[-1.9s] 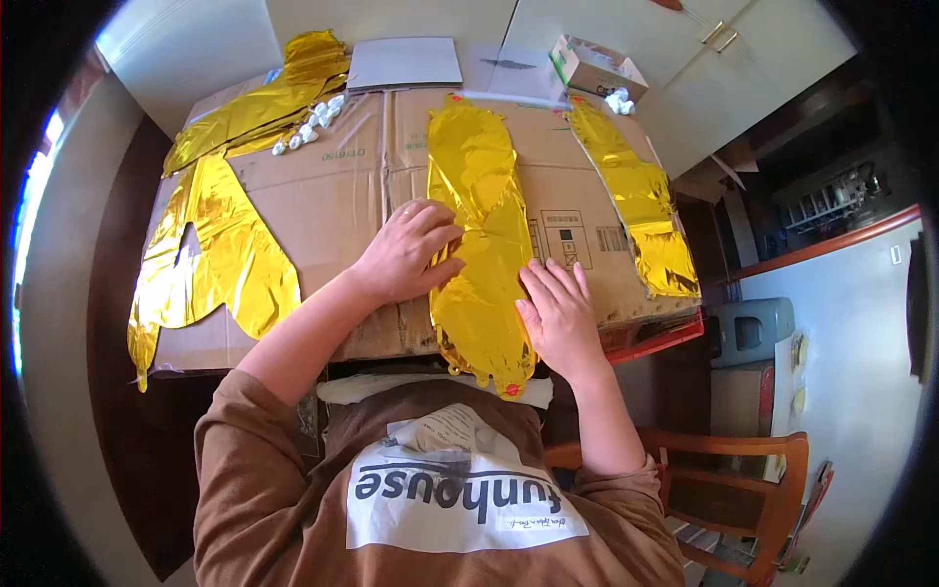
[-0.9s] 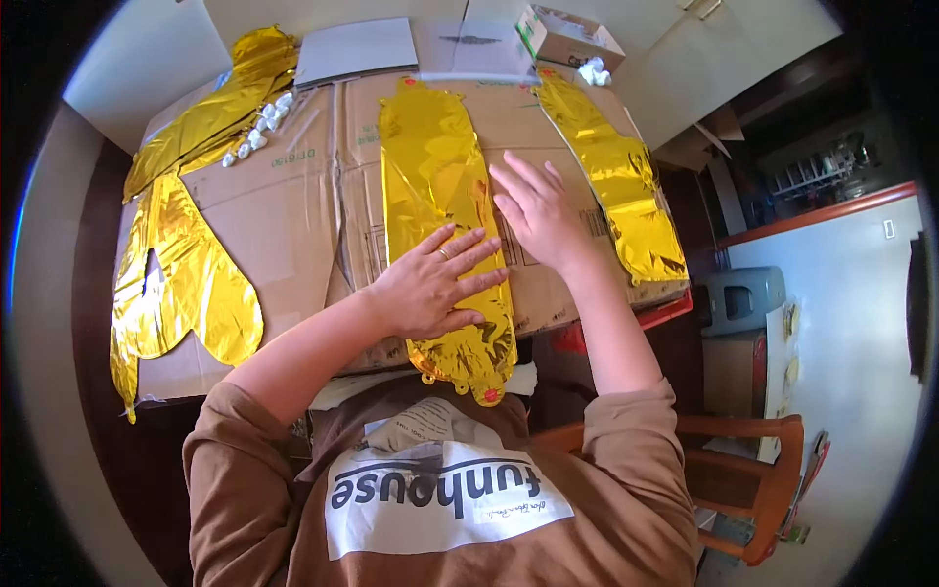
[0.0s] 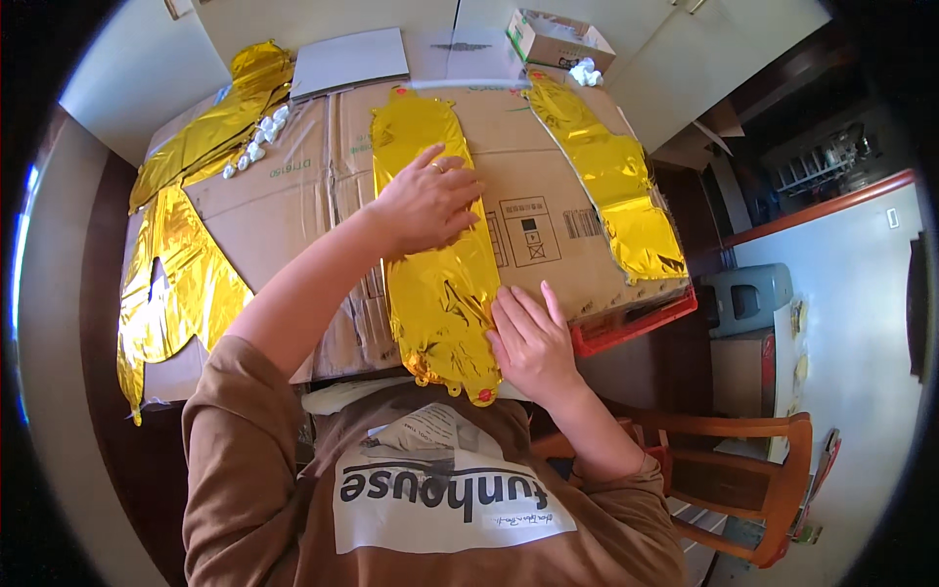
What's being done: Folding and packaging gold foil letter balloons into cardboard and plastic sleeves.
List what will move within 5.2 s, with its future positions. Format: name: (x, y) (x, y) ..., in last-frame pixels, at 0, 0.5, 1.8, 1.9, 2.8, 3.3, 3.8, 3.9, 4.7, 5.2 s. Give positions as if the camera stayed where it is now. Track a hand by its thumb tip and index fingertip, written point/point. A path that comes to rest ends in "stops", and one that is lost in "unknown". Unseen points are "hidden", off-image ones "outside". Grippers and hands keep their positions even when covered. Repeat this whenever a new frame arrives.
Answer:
FALL printed cardboard insert: (349, 62) (349, 62) (349, 62) (349, 62) (337, 59) (231, 115) (324, 295) (343, 320) (325, 387) (318, 423)
left hand: (473, 220)/(482, 187) (438, 133)/(442, 104) (391, 219)/(383, 181) (375, 228)/(368, 191) (297, 206)/(297, 183) (238, 189)/(251, 176) (261, 301)/(285, 287) (280, 330)/(304, 323) (229, 408)/(252, 396) (255, 431)/(252, 432)
right hand: (495, 334)/(497, 305) (496, 337)/(498, 304) (450, 174)/(445, 164) (426, 119)/(433, 115) (366, 77)/(368, 78) (309, 101)/(297, 90) (426, 256)/(417, 228) (439, 273)/(423, 249) (411, 346)/(406, 338) (378, 374)/(376, 368)

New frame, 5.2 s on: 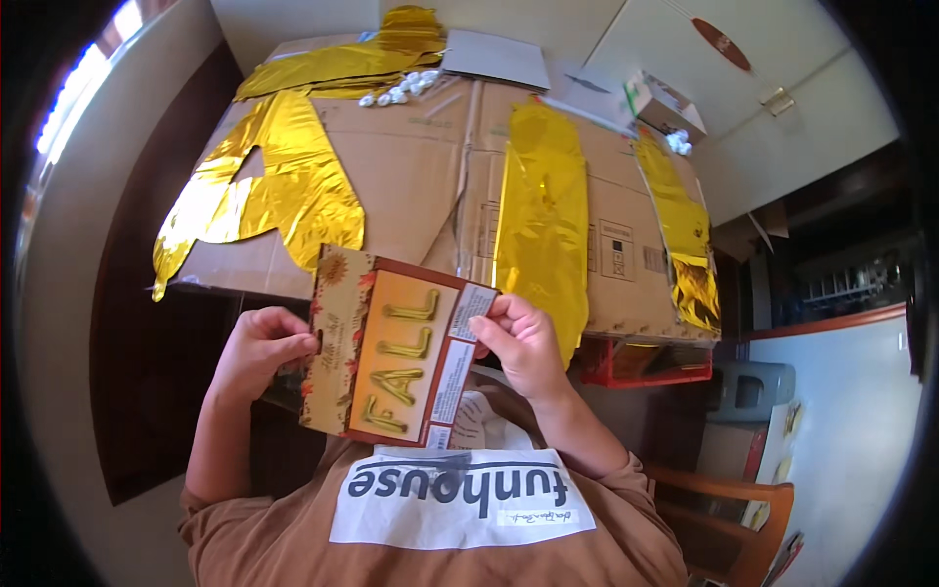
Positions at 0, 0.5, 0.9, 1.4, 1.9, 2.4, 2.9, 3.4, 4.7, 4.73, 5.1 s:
folded gold foil letter balloons: (543, 220) (543, 220) (543, 220) (543, 220) (543, 220) (543, 220) (543, 220) (543, 220) (584, 244) (584, 243) (686, 339)
FALL printed cardboard insert: (393, 349) (398, 349) (389, 354) (369, 358) (323, 413) (384, 276) (508, 280) (555, 242) (578, 298) (577, 297) (689, 249)
left hand: (312, 340)/(306, 341) (305, 350)/(317, 335) (292, 367)/(307, 347) (321, 362)/(330, 359) (372, 355)/(378, 351) (280, 358)/(281, 350) (444, 316)/(455, 304) (501, 241)/(487, 207) (523, 298)/(546, 266) (522, 298)/(545, 267) (539, 250)/(548, 213)
right hand: (474, 320)/(472, 315) (462, 332)/(445, 308) (449, 327)/(434, 310) (448, 297)/(449, 205) (372, 360)/(371, 351) (468, 224)/(471, 215) (544, 230)/(551, 216) (595, 276)/(613, 245) (586, 350)/(573, 332) (585, 348)/(573, 331) (701, 290)/(699, 297)

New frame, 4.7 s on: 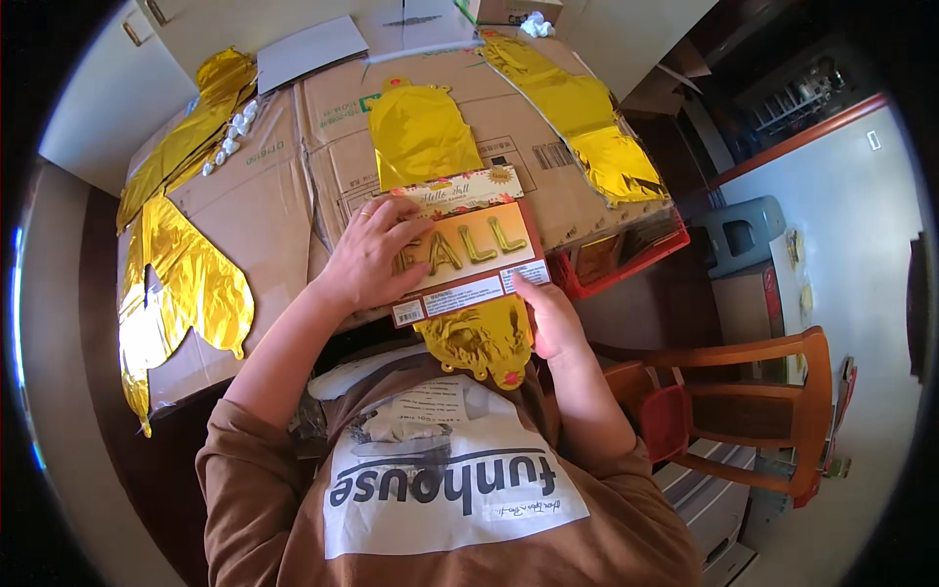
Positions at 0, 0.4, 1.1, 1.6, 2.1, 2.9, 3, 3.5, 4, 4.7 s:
folded gold foil letter balloons: (440, 183) (588, 238) (460, 191) (438, 197) (437, 220) (438, 213) (436, 212) (435, 212) (404, 88) (418, 170)
FALL printed cardboard insert: (461, 242) (533, 134) (432, 209) (441, 228) (436, 226) (442, 229) (440, 228) (444, 234) (405, 101) (429, 197)
left hand: (422, 267)/(428, 224) (405, 214)/(396, 173) (439, 265)/(454, 249) (385, 225)/(382, 196) (422, 282)/(414, 257) (425, 316)/(417, 288) (422, 313)/(416, 288) (411, 313)/(412, 299) (345, 195)/(356, 178) (385, 290)/(396, 258)
right hand: (516, 282)/(499, 269) (599, 166)/(605, 174) (448, 293)/(450, 285) (445, 305)/(455, 291) (510, 237)/(502, 206) (515, 277)/(504, 248) (515, 271)/(504, 246) (517, 276)/(508, 260) (528, 152)/(519, 128) (464, 288)/(472, 224)

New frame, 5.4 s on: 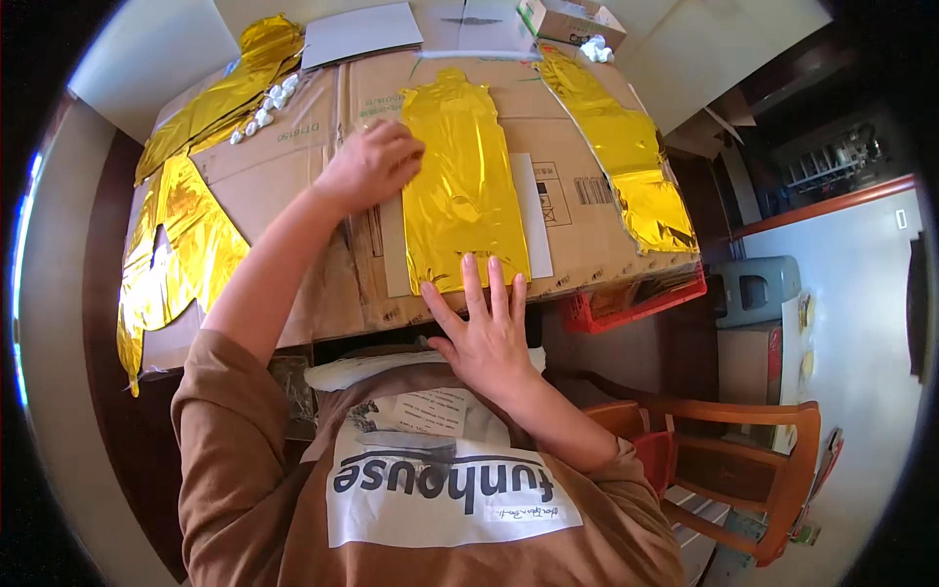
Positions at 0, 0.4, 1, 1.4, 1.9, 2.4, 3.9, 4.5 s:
folded gold foil letter balloons: (461, 183) (460, 182) (463, 179) (463, 179) (463, 179) (463, 179) (462, 179) (470, 205)
FALL printed cardboard insert: (464, 217) (464, 217) (464, 217) (464, 217) (464, 217) (465, 216) (609, 314) (468, 261)
left hand: (416, 168)/(420, 152) (447, 251)/(453, 222) (480, 251)/(464, 191) (477, 251)/(452, 192) (482, 253)/(453, 190) (493, 255)/(463, 193) (487, 249)/(462, 195) (489, 279)/(469, 222)
right hand: (437, 342)/(424, 285) (438, 342)/(429, 290) (533, 246)/(535, 213) (495, 226)/(511, 169) (513, 215)/(527, 164) (527, 246)/(544, 216) (688, 335)/(681, 338) (534, 301)/(540, 302)

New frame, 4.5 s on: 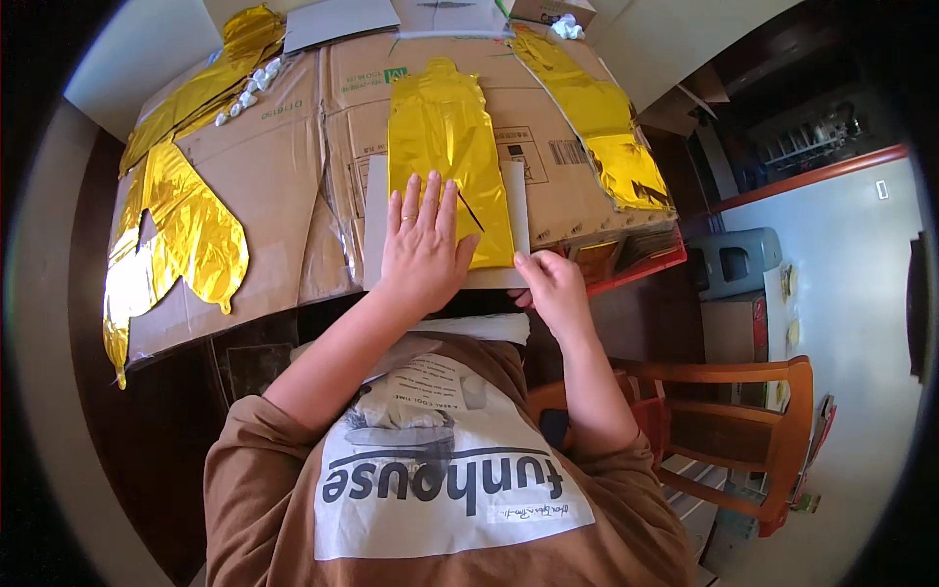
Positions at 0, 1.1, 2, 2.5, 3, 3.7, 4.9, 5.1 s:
folded gold foil letter balloons: (448, 164) (466, 191) (428, 295) (423, 315) (425, 429) (421, 235) (428, 191) (428, 191)
FALL printed cardboard insert: (448, 220) (466, 248) (430, 357) (427, 371) (427, 420) (423, 249) (434, 219) (434, 219)
left hand: (470, 235)/(447, 182) (432, 286)/(419, 229) (391, 331)/(390, 306) (388, 351)/(356, 272) (377, 421)/(359, 371) (361, 215)/(349, 175) (425, 261)/(406, 174) (425, 262)/(407, 174)
right hand: (515, 256)/(521, 258) (523, 268)/(548, 247) (504, 335)/(502, 295) (487, 322)/(479, 277) (513, 397)/(522, 373) (478, 178)/(476, 174) (463, 205)/(476, 149) (472, 196)/(483, 143)

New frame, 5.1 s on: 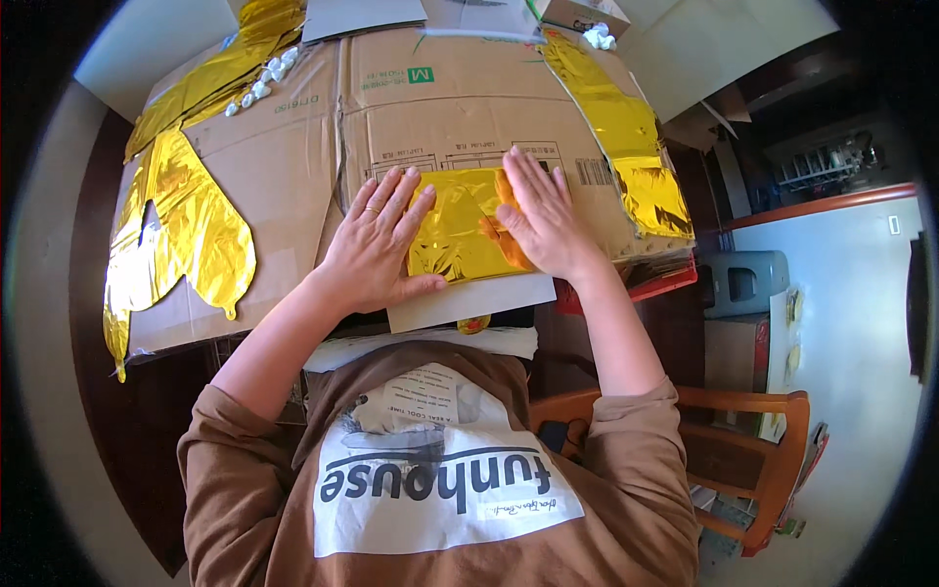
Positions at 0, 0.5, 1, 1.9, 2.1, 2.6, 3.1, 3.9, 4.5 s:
folded gold foil letter balloons: (467, 226) (467, 226) (467, 226) (489, 230) (482, 238) (478, 236) (460, 230) (433, 222) (435, 224)
FALL printed cardboard insert: (469, 249) (469, 249) (469, 249) (510, 248) (597, 235) (525, 94) (448, 213) (438, 216) (436, 222)
left hand: (441, 279)/(428, 186) (401, 276)/(382, 178) (488, 250)/(445, 173) (485, 245)/(444, 172) stops
right hand: (495, 214)/(509, 157) (468, 235)/(488, 173) (468, 240)/(486, 175) (580, 265)/(570, 270) (657, 261)/(648, 262) (568, 149)/(574, 147) (538, 240)/(557, 237) (472, 194)/(474, 144) unknown

